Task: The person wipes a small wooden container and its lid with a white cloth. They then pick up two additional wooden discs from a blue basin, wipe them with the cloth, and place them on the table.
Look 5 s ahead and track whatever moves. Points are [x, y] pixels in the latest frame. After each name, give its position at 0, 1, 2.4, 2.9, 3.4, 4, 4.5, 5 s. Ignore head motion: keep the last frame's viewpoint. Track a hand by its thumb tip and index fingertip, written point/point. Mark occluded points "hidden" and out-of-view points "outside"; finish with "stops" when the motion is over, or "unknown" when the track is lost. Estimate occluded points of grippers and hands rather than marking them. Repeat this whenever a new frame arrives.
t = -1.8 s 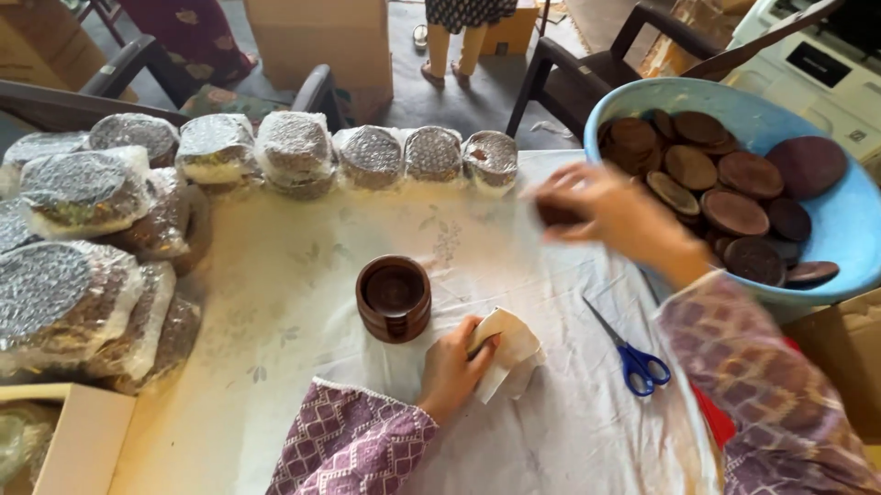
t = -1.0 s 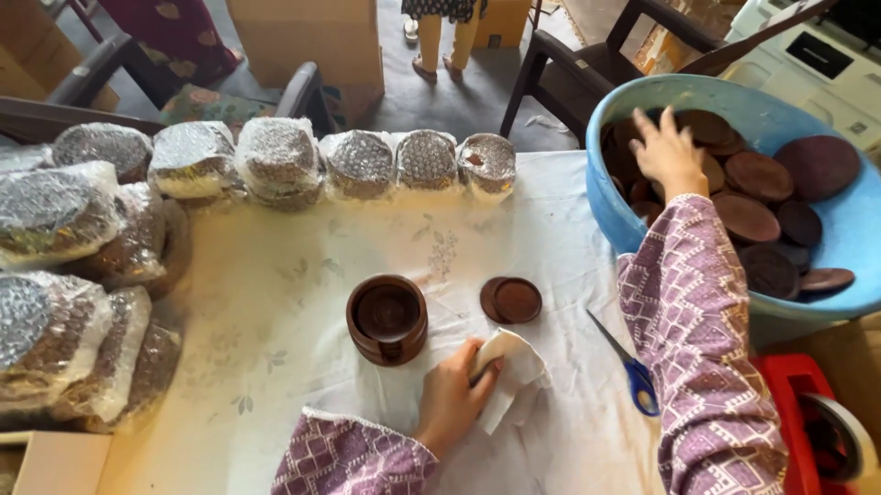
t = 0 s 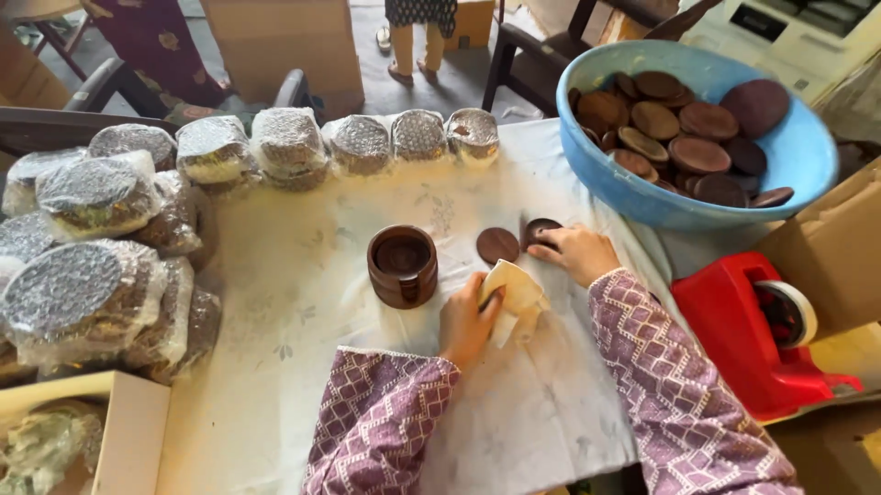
white cloth: [516, 297] [572, 259] [518, 312] [520, 318] [514, 323] [506, 314] [507, 311] [508, 295]
round dark wooden disc: [497, 246] [485, 231] [493, 320] [492, 318] [492, 316] [497, 313] [500, 316] [499, 321]
ringed dark wooden disc: [542, 235] [559, 244] stops
left hand: [502, 288]/[493, 281] [500, 252]/[496, 224] [492, 347]/[468, 296] [495, 347]/[469, 295] [493, 345]/[471, 293] [491, 345]/[475, 295] [492, 346]/[483, 312] [497, 352]/[477, 328]
right hand: [540, 235]/[543, 224] [573, 246]/[591, 243] [513, 324]/[503, 316] [519, 323]/[507, 319] [514, 319]/[505, 319] [511, 319]/[501, 312] [512, 315]/[504, 309] [516, 297]/[508, 285]

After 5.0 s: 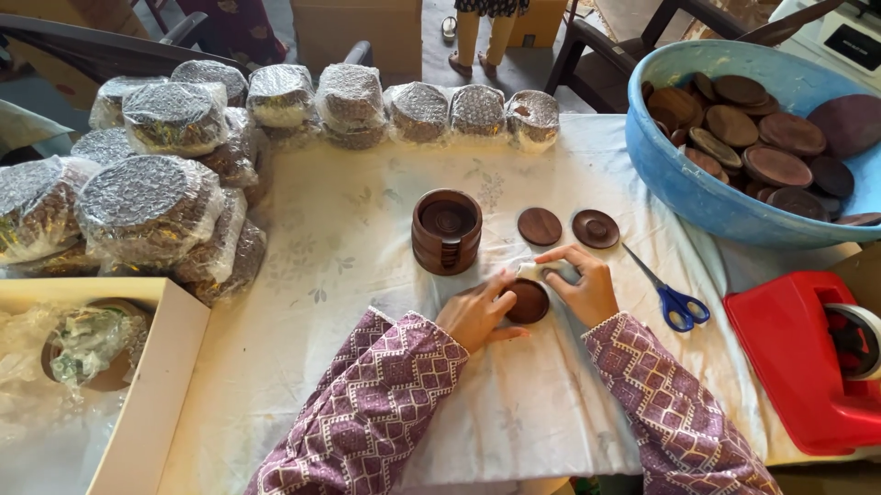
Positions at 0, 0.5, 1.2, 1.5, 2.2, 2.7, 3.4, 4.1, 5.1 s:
white cloth: [540, 271] [547, 265] [474, 337] [481, 335] [487, 351] [496, 354] [498, 351] [527, 259] [503, 278]
round dark wooden disc: [526, 301] [514, 288] [508, 288] [512, 288] [512, 292] [513, 290] [513, 290] [504, 286] [500, 291]
left hand: [523, 326]/[505, 301] [511, 297]/[506, 283] [500, 304]/[509, 271] [498, 309]/[510, 271] [499, 304]/[511, 271] [496, 304]/[509, 271] [500, 306]/[510, 269] [516, 309]/[495, 273] [511, 313]/[486, 247]
right hand: [548, 274]/[540, 261] [550, 269]/[545, 253] [451, 347]/[447, 326] [460, 355]/[458, 342] [466, 344]/[460, 332] [462, 358]/[460, 353] [463, 344]/[455, 341] [524, 247]/[524, 238] [514, 291]/[498, 283]

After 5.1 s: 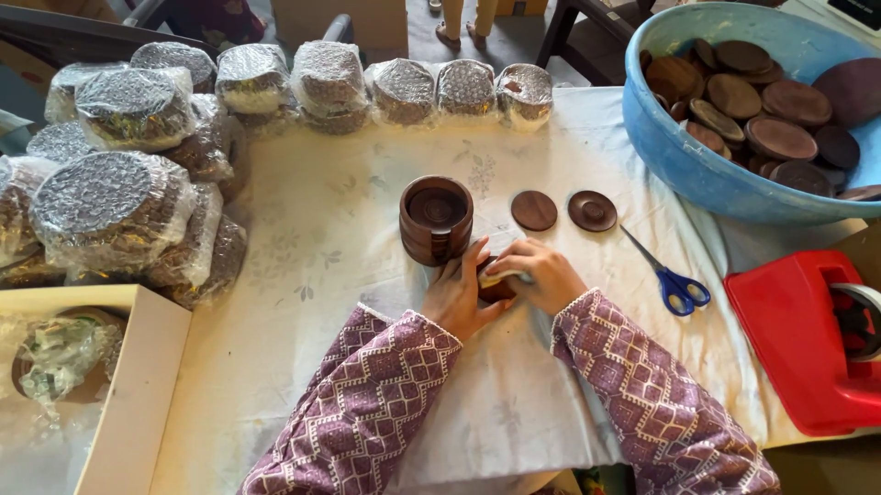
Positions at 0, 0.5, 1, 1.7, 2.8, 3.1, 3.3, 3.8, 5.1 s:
white cloth: [498, 268] [503, 265] [504, 272] [512, 281] [508, 269] [508, 285] [526, 252] [515, 244] [534, 245]
round dark wooden disc: [496, 282] [494, 283] [496, 282] [496, 278] [500, 280] [497, 279] [499, 279] [510, 272] [516, 270]
left hand: [508, 304]/[480, 236] [507, 306]/[485, 239] [508, 305]/[485, 239] [508, 304]/[483, 240] [509, 306]/[485, 240] [507, 309]/[484, 242] [512, 307]/[482, 252] [519, 303]/[496, 248] [507, 289]/[488, 242]
right hand: [510, 281]/[494, 273] [507, 290]/[493, 280] [504, 289]/[491, 281] [515, 285]/[504, 277] [516, 279]/[504, 273] [510, 295]/[501, 289] [531, 253]/[522, 240] [509, 262]/[495, 251] [522, 250]/[525, 236]

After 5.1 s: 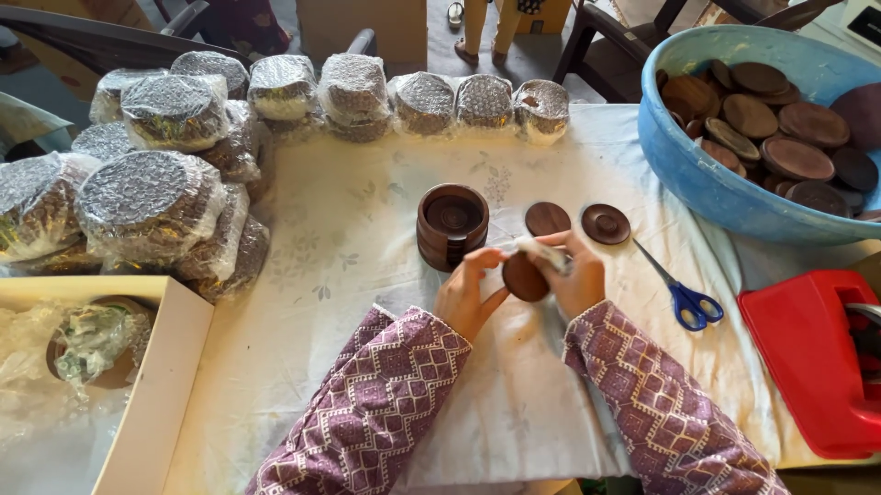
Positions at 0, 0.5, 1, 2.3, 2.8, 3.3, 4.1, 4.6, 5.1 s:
white cloth: [542, 253] [525, 250] [532, 292] [541, 294] [561, 268] [575, 262] [554, 264] [546, 305] [537, 272]
round dark wooden disc: [524, 276] [533, 299] [517, 267] [523, 267] [459, 253] [459, 221] stops
round dark wooden disc: [548, 220] [548, 220] [548, 220] [548, 220] [548, 220] [548, 220] [547, 256] [513, 290] [527, 303]
left hand: [515, 295]/[498, 249] [539, 331]/[529, 280] [523, 298]/[506, 238] [526, 299]/[518, 248] [475, 265]/[474, 245] [484, 263]/[469, 220] [500, 291]/[512, 267] [510, 308]/[505, 272] [510, 322]/[502, 252]
right hand: [531, 258]/[534, 244] [530, 251]/[529, 235] [541, 247]/[514, 242] [523, 270]/[526, 253] [582, 234]/[570, 249] [570, 238]/[577, 232] [532, 282]/[552, 227] [527, 300]/[532, 281] [537, 263]/[538, 247]

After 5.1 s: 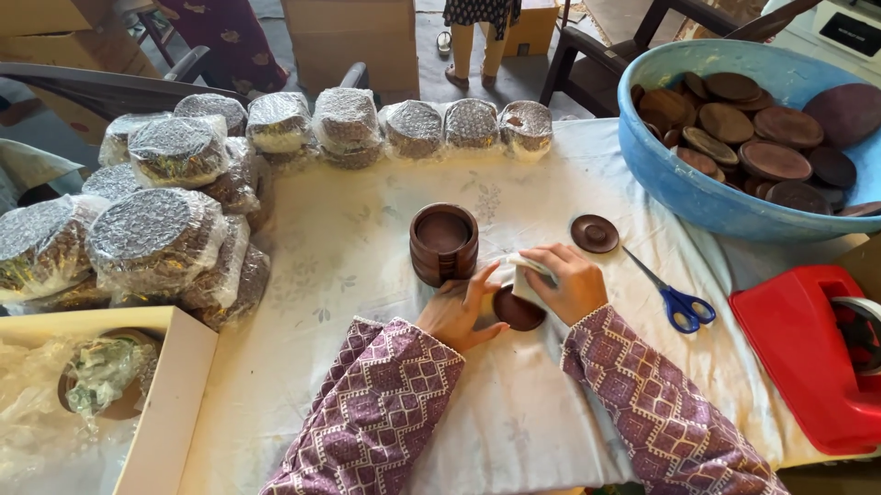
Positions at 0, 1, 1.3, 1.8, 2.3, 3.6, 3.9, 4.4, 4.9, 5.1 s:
white cloth: [524, 276] [515, 286] [526, 305] [527, 308] [524, 296] [501, 308] [517, 296] [529, 297] [538, 276] [536, 269]
round dark wooden disc: [519, 308] [514, 304] [515, 304] [514, 302] [513, 305] [510, 306] [513, 306] [518, 303] [511, 311] [501, 294]
left hand: [502, 327]/[490, 259] [504, 329]/[496, 264] [502, 324]/[498, 265] [502, 326]/[496, 279] [504, 332]/[487, 301] [503, 330]/[495, 277] [505, 329]/[494, 279] [505, 332]/[498, 295] [507, 336]/[494, 300] [497, 309]/[489, 292]
right hand: [524, 267]/[524, 252] [525, 303]/[512, 292] [537, 311]/[522, 306] [536, 311]/[522, 307] [526, 300]/[518, 295] [513, 312]/[505, 307] [526, 304]/[517, 299] [532, 298]/[530, 298] [543, 269]/[534, 257] [544, 264]/[537, 250]

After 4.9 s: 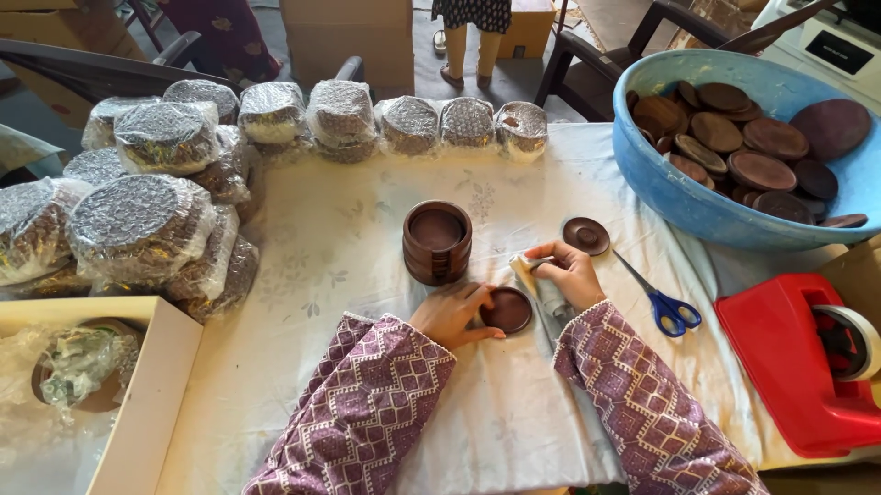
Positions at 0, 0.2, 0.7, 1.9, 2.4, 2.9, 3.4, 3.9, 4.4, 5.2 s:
white cloth: [533, 276] [531, 269] [520, 267] [491, 290] [499, 285] [506, 284] [515, 295] [511, 282] [514, 300] [545, 272]
round dark wooden disc: [505, 311] [496, 294] [504, 289] [495, 296] [500, 296] [503, 296] [501, 294] [502, 296] [492, 303] [436, 217]
left hand: [502, 335]/[489, 299] [492, 308]/[484, 291] [501, 318]/[499, 276] [495, 316]/[476, 272] [498, 318]/[479, 272] [498, 319]/[481, 271] [498, 318]/[481, 271] [498, 317]/[479, 271] [501, 328]/[484, 274] [451, 256]/[447, 235]
right hand: [539, 269]/[530, 257] [539, 264]/[533, 250] [528, 270]/[518, 256] [500, 299]/[488, 289] [510, 295]/[496, 283] [518, 298]/[504, 287] [521, 304]/[508, 298] [519, 290]/[506, 281] [519, 303]/[508, 296] [539, 263]/[533, 247]

